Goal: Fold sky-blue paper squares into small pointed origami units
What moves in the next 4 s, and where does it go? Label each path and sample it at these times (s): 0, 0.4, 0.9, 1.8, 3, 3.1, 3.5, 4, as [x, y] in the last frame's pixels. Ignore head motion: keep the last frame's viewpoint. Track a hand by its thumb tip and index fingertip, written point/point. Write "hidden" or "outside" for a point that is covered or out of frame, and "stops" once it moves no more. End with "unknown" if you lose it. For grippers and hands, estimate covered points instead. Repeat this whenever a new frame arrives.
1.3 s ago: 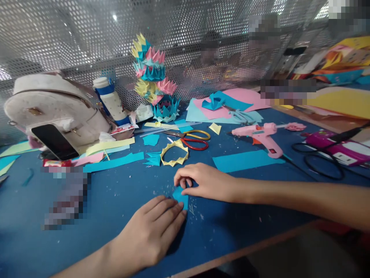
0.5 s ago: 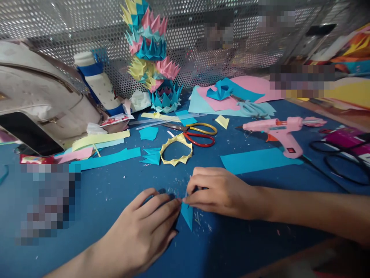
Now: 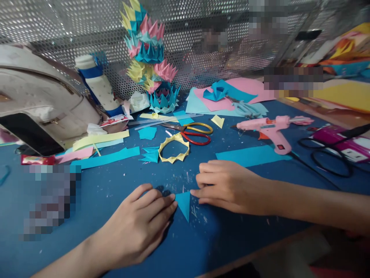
sky-blue folded origami unit: [184, 204] [184, 205] [184, 203] [185, 196] stops
left hand: [170, 219]/[181, 205] [169, 223]/[183, 211] [169, 225]/[184, 212] [191, 259]/[193, 208] [193, 261]/[195, 210] [193, 265]/[195, 212] [193, 260]/[195, 212] [192, 259]/[195, 212]
right hand: [199, 201]/[199, 198] [191, 208]/[180, 196] [188, 204]/[181, 193] [192, 190]/[193, 195] [183, 195]/[188, 189] [183, 194]/[188, 188] [193, 196]/[192, 195] [198, 191]/[190, 190]

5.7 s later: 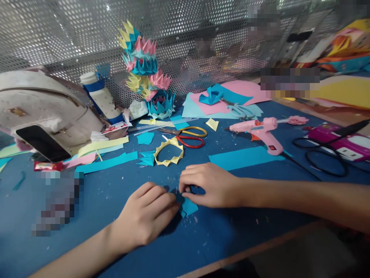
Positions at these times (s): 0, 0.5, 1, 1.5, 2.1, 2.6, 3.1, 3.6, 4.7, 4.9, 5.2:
sky-blue folded origami unit: [188, 206] [185, 203] [185, 203] [185, 203] [186, 205] [184, 203] [184, 205] [185, 204] [182, 201] [178, 195] [181, 192]
left hand: [176, 208]/[178, 206] [175, 220]/[179, 207] [174, 226]/[180, 205] [172, 228]/[180, 206] [172, 227]/[180, 205] [165, 222]/[182, 205] [165, 222]/[181, 204] [171, 195]/[175, 198] [165, 201]/[177, 197] [160, 202]/[176, 196] [160, 206]/[181, 200]
right hand: [185, 195]/[185, 195] [187, 189]/[187, 191] [183, 189]/[187, 192] [188, 186]/[186, 193] [186, 200]/[188, 196] [194, 202]/[192, 197] [185, 206]/[171, 196] [183, 195]/[185, 192] [183, 219]/[184, 195] [181, 206]/[187, 203] [187, 193]/[192, 195]

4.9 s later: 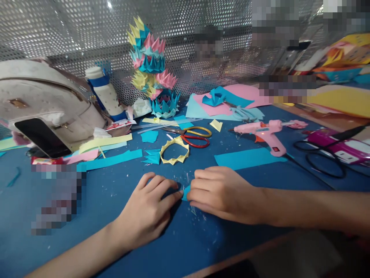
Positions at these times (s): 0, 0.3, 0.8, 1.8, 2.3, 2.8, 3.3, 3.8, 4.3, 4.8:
sky-blue folded origami unit: [187, 194] [190, 191] [190, 190] [192, 187] [191, 189] [184, 188] [185, 190] stops
left hand: [169, 201]/[185, 195] [169, 205]/[190, 199] [171, 211]/[194, 200] [176, 218]/[194, 204] [172, 219]/[193, 204] [190, 242]/[193, 201] [192, 239]/[193, 200] [187, 237]/[191, 203] [189, 249]/[194, 201] [185, 254]/[195, 198]
right hand: [190, 204]/[196, 201] [196, 192]/[200, 194] [194, 191]/[195, 190] [195, 183]/[198, 176] [193, 184]/[196, 180] [186, 186]/[182, 184] [196, 190]/[182, 185] [197, 192]/[183, 185] [197, 192]/[183, 184] [200, 186]/[191, 183]

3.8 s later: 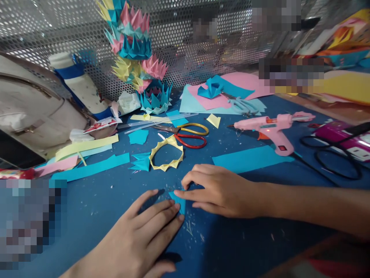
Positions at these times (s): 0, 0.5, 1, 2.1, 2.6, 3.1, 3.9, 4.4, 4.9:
sky-blue folded origami unit: [179, 202] [179, 201] [180, 200] [179, 206] [178, 203] [177, 204] [169, 209] [132, 142] [143, 149]
left hand: [179, 270]/[185, 220] outside/[189, 217] outside/[190, 214] [183, 262]/[188, 222] [178, 254]/[186, 218] [176, 251]/[187, 220] [169, 271]/[186, 237] [169, 274]/[187, 246] [166, 260]/[184, 238]
right hand: [192, 205]/[175, 196] [192, 205]/[176, 195] [195, 200]/[185, 195] [176, 197]/[180, 195] [177, 203]/[179, 195] [176, 203]/[176, 191] [162, 213]/[169, 196] [130, 135]/[129, 137] [135, 139]/[135, 133]

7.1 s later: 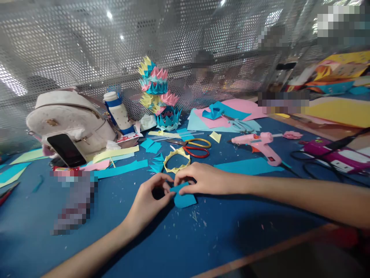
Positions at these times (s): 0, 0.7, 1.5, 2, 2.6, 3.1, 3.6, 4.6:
sky-blue paper square: [184, 196] [193, 199] [192, 202] [192, 203] [192, 203] [194, 201] stops
left hand: [175, 190]/[174, 185] [194, 235]/[191, 205] [188, 229]/[185, 209] [189, 229]/[186, 210] [189, 227]/[187, 209] [194, 237]/[193, 208] [193, 233]/[193, 207] [185, 220]/[194, 210]
right hand: [180, 193]/[177, 190] [192, 193]/[193, 194] [199, 203]/[201, 204] [199, 207]/[203, 205] [199, 206]/[203, 205] [202, 208]/[200, 205] [202, 208]/[197, 205] [206, 198]/[199, 191]

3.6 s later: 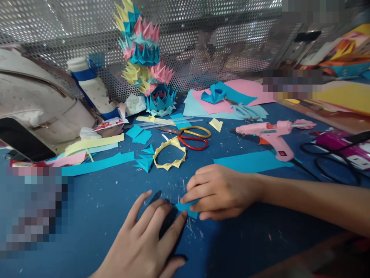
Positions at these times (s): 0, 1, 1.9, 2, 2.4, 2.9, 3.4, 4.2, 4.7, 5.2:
sky-blue paper square: [187, 208] [190, 208] [186, 212] [185, 213] [181, 206] [179, 204] [179, 205] [179, 207] [179, 206] [179, 203]
left hand: [187, 252]/[187, 214] [177, 237]/[189, 220] [174, 241]/[184, 226] [174, 238]/[184, 225] [170, 240]/[186, 227] [172, 239]/[191, 219] [171, 238]/[192, 221] [173, 259]/[187, 230] [183, 266]/[189, 225] outside/[187, 227]
right hand: [200, 221]/[193, 211] [205, 205]/[196, 193] [181, 208]/[180, 202] [185, 218]/[185, 208] [191, 206]/[191, 208] [182, 201]/[187, 199] [182, 202]/[184, 198] [182, 201]/[183, 199] [182, 201]/[183, 199] [193, 227]/[185, 220]

